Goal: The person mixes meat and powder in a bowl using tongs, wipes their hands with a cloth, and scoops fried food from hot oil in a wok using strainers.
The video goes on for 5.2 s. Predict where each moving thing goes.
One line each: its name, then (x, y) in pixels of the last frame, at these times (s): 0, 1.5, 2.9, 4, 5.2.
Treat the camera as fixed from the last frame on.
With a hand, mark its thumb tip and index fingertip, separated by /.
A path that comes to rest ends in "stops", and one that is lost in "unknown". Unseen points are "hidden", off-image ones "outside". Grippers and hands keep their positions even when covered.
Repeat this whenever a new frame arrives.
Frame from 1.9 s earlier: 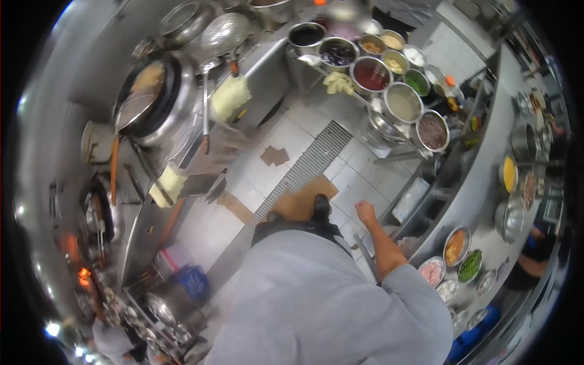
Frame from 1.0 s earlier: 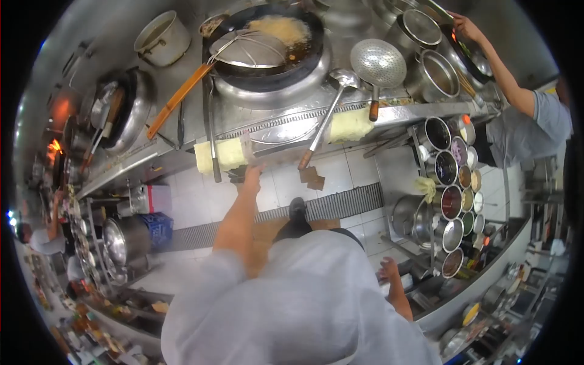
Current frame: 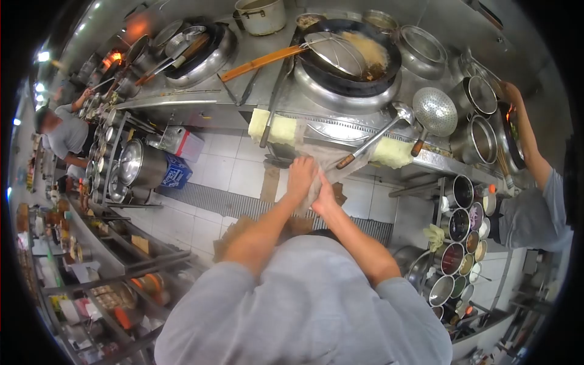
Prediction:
round fine-mesh strainer with metal handle: (482, 95) (482, 95) (447, 56) (381, 58) (396, 30)
left hand: (315, 169)/(312, 159) (247, 196)/(250, 197) (224, 95)/(222, 92) (216, 49)/(218, 43) (222, 70)/(222, 64)
right hand: (323, 169)/(311, 167) (343, 181)/(346, 170) (449, 102)/(449, 97) (342, 75)/(355, 71) (407, 82)/(411, 72)

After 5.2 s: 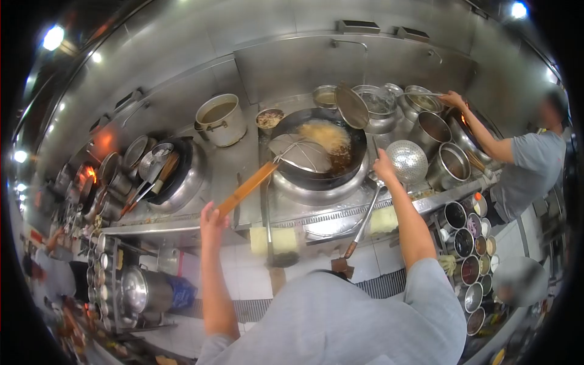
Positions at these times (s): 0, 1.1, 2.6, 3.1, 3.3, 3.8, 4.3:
round fine-mesh strainer with metal handle: (351, 107) (335, 134) (322, 124) (335, 115) (339, 104) (341, 126) (316, 123)
right hand: (379, 159)/(379, 147) (373, 167)/(373, 168) (366, 155)/(363, 152) (374, 159)/(372, 154) (375, 155)/(373, 148) (373, 160)/(372, 154) (363, 154)/(362, 152)

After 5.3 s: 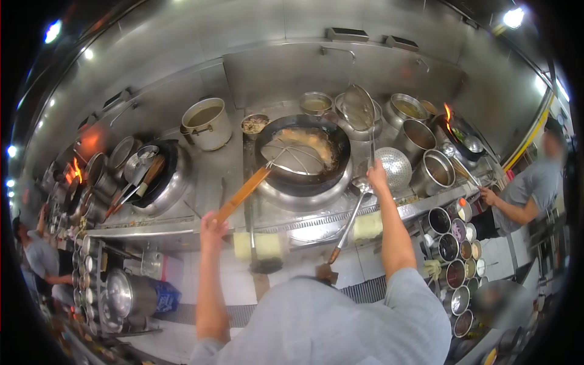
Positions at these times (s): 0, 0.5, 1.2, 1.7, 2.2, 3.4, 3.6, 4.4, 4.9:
large wire skimmer with wooden handle: (292, 158) (285, 161) (281, 164) (283, 163) (283, 162) (284, 162) (285, 162) (290, 159) (297, 161)
round fine-mesh strainer with metal handle: (358, 108) (349, 114) (316, 134) (322, 114) (335, 143) (337, 141) (330, 136) (367, 137) (394, 168)
left hand: (214, 217)/(212, 209) (196, 212)/(193, 204) (204, 224)/(203, 216) (208, 223)/(207, 214) (205, 222)/(203, 212) (205, 223)/(201, 213) unknown
right hand: (370, 167)/(371, 159) (368, 173)/(371, 160) (337, 173)/(338, 165) (342, 170)/(342, 160) (354, 183)/(354, 175) (361, 193)/(365, 181) (359, 189)/(360, 177) (374, 185)/(377, 178) (364, 235)/(359, 235)

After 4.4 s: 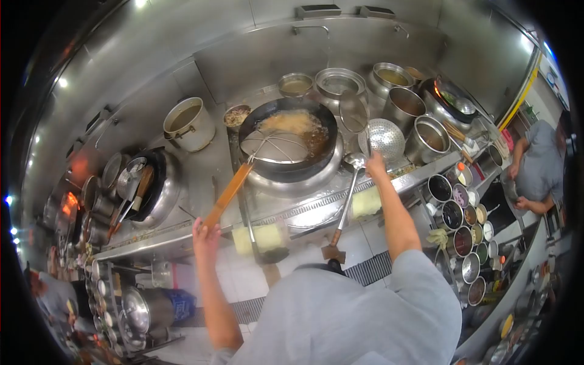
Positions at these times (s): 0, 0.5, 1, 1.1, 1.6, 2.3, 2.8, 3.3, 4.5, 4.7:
large wire skimmer with wooden handle: (274, 147) (282, 148) (279, 148) (280, 148) (281, 147) (257, 148) (260, 144) hidden (259, 147) (259, 146)
round fine-mesh strainer with metal handle: (353, 111) (386, 139) (386, 139) (386, 139) (386, 139) (360, 96) (311, 108) (303, 119) (316, 119) (324, 113)
left hand: (205, 226)/(201, 217) (206, 229)/(211, 223) (207, 228)/(213, 225) (212, 229)/(215, 227) (219, 219)/(213, 216) (205, 206)/(199, 192) (199, 203)/(193, 186) unknown
right hand: (366, 161)/(368, 152) (364, 213)/(359, 213) (360, 216)/(357, 218) (359, 219)/(358, 221) (366, 201)/(366, 200) (359, 156)/(358, 155) (341, 138)/(340, 133) (346, 137)/(344, 136) (351, 138)/(350, 134) (349, 141)/(350, 135)

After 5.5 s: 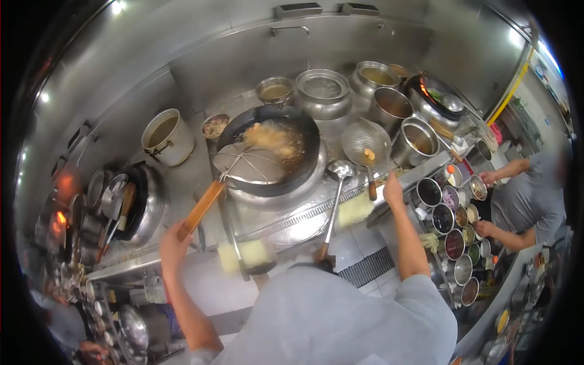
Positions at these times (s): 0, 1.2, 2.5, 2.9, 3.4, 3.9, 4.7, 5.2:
large wire skimmer with wooden handle: (249, 164) (237, 167) (240, 169) (239, 169) (241, 169) (246, 167) (237, 169) (237, 169)
round fine-mesh strainer with metal handle: (367, 141) (291, 138) (282, 111) (282, 114) (272, 130) (282, 120) (287, 124) (272, 134)
left hand: (191, 235)/(183, 219) (190, 236)/(181, 221) (185, 240)/(176, 225) (186, 241)/(175, 225) (188, 242)/(177, 226) (191, 241)/(181, 226) (181, 238)/(172, 223) (179, 238)/(172, 221)
right hand: (387, 180)/(391, 168) (339, 177)/(335, 169) (328, 144)/(325, 131) (337, 129)/(333, 121) (330, 137)/(324, 137) (341, 141)/(337, 140) (348, 141)/(342, 132) (331, 148)/(327, 146)

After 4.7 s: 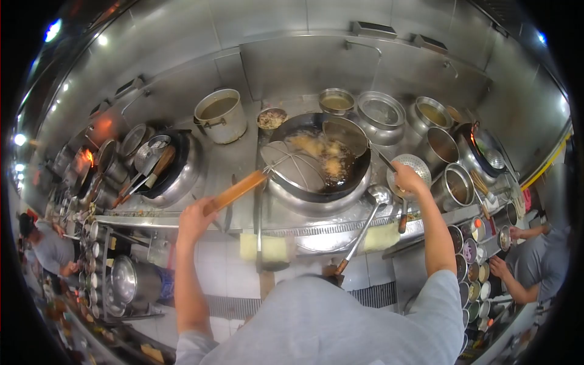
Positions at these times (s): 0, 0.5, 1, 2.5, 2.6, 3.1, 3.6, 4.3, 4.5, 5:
round fine-mesh strainer with metal handle: (345, 138) (328, 142) (342, 140) (358, 134) (364, 130) (414, 141) (334, 126) (336, 141) (339, 140) (354, 128)
left hand: (216, 213)/(212, 196) (214, 212)/(211, 195) (221, 213)/(217, 197) (233, 216)/(229, 200) (232, 218)/(228, 202) (230, 215)/(225, 198) (218, 218)/(214, 201) (218, 222)/(214, 206) (220, 223)/(215, 207) (223, 218)/(220, 202)
right hand: (398, 170)/(394, 160) (380, 172)/(376, 169) (393, 178)/(388, 172) (390, 182)/(390, 173) (395, 183)/(392, 176) (425, 200)/(427, 190) (374, 171)/(370, 161) (379, 175)/(377, 171) (390, 180)/(386, 175) (394, 180)/(391, 176)

